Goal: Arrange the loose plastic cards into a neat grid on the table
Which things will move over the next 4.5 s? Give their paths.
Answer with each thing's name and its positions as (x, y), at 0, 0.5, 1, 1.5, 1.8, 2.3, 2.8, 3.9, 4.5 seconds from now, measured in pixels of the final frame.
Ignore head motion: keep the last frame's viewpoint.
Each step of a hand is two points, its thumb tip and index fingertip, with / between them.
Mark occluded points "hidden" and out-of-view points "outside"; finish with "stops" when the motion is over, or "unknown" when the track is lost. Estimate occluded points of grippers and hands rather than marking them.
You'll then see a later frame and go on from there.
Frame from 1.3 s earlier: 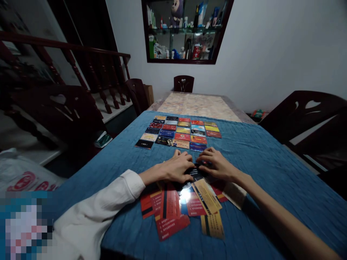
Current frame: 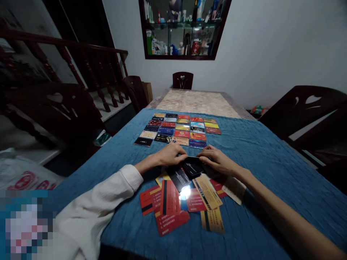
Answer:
black card with rows of pale text: (192, 161) (193, 152) (193, 150) (190, 149) (184, 150) (177, 150) (176, 150) (172, 130) (172, 116)
left hand: (186, 157)/(183, 163) (182, 152)/(185, 155) (182, 154)/(186, 155) (183, 148)/(186, 145) (178, 147)/(180, 145) (166, 153)/(174, 145) (166, 155)/(173, 145) (164, 136)/(170, 127) (165, 121)/(168, 116)
right hand: (199, 158)/(195, 160) (202, 155)/(199, 158) (202, 149)/(199, 148) (192, 143)/(188, 144) (186, 145)/(182, 143) (186, 150)/(181, 147) (185, 153)/(179, 146) (181, 137)/(178, 127) (179, 122)/(176, 116)

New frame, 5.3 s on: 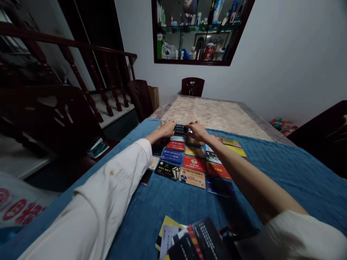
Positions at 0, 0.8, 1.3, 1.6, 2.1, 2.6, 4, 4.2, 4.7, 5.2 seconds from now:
black card with white lettering: (209, 238) (209, 238) (209, 238) (209, 238) (209, 238) (209, 238) (210, 245) (210, 243) (213, 232) (214, 218)
right hand: (187, 133)/(184, 128) (187, 134)/(183, 131) (188, 135)/(184, 132) (189, 134)/(184, 130) (191, 138)/(187, 136) (194, 158)/(194, 157) outside/(205, 240) outside/(206, 239) (227, 243)/(211, 232) (225, 230)/(217, 223)

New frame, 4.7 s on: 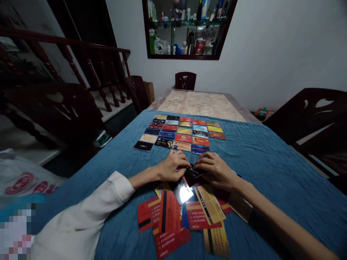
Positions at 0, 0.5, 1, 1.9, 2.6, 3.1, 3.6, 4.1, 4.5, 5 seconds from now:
black card with white lettering: (194, 173) (193, 163) (192, 160) (189, 157) (187, 157) (187, 157) (187, 158) (188, 158) (187, 156) (183, 145)
left hand: (185, 170)/(191, 171) (190, 163)/(193, 163) (185, 159)/(189, 157) (178, 158)/(183, 151) (176, 159)/(183, 152) (176, 161)/(185, 150) (178, 163)/(185, 148) (178, 162)/(186, 149) (176, 159)/(184, 147) (172, 147)/(178, 139)
right hand: (200, 173)/(191, 169) (198, 164)/(194, 162) (199, 165)/(197, 163) (199, 160)/(194, 155) (196, 163)/(190, 154) (195, 163)/(189, 151) (195, 163)/(191, 149) (196, 163)/(191, 149) (195, 160)/(191, 148) (190, 148)/(185, 137)

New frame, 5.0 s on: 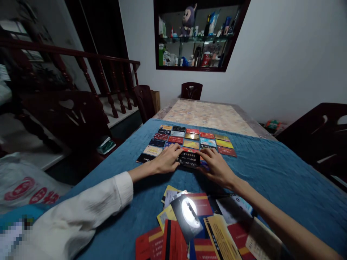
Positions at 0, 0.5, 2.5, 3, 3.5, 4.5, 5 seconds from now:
black card with white lettering: (189, 160) (184, 142) (180, 128) stops
left hand: (178, 163)/(185, 154) (175, 146)/(180, 141) (173, 131)/(176, 129) unknown
right hand: (198, 165)/(192, 152) (192, 148)/(188, 139) (185, 131)/(182, 127) (186, 131)/(182, 128) (186, 132)/(182, 128) (193, 138)/(192, 140) (202, 157)/(201, 159)

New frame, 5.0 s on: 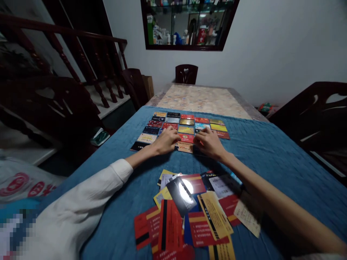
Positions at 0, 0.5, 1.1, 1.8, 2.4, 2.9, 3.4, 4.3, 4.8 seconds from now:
pale lavender-white card: (221, 186) (221, 186) (221, 186) (223, 180) (223, 178) (219, 176) (212, 172) (201, 166) (202, 167)
left hand: (177, 141)/(180, 143) (201, 167)/(203, 168) (221, 194)/(213, 181) (219, 188)/(211, 181) (222, 186)/(218, 171) (218, 178)/(213, 167) (203, 164)/(203, 164) (191, 163)/(195, 157) (193, 172)/(196, 161)
right hand: (196, 141)/(195, 143) (213, 159)/(211, 161) (228, 181)/(220, 172) (229, 178)/(220, 169) (227, 184)/(222, 169) (224, 180)/(221, 166) (213, 182)/(214, 167) (210, 174)/(207, 161) (211, 174)/(208, 161)

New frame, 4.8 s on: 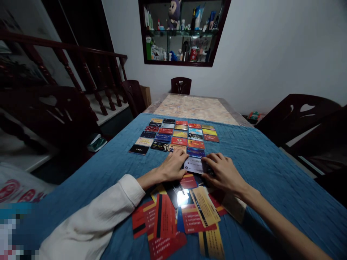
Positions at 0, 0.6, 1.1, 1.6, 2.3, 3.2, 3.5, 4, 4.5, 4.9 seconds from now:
pale lavender-white card: (194, 165) (193, 165) (187, 156) (176, 144) (169, 128) stops
left hand: (186, 171)/(189, 161) (185, 171)/(188, 162) (179, 162)/(184, 153) (170, 149)/(172, 143) (163, 132)/(164, 129) (161, 127)/(164, 125) (162, 127)/(165, 125) (161, 128)/(165, 127) (163, 128)/(165, 127) (163, 126)/(166, 126)
right hand: (202, 172)/(200, 161) (204, 172)/(197, 160) (197, 162)/(191, 152) (186, 149)/(181, 141) (176, 133)/(174, 129) (173, 128)/(172, 127) (174, 128)/(172, 127) (173, 129)/(172, 128) (174, 128)/(172, 127) (179, 126)/(177, 127)

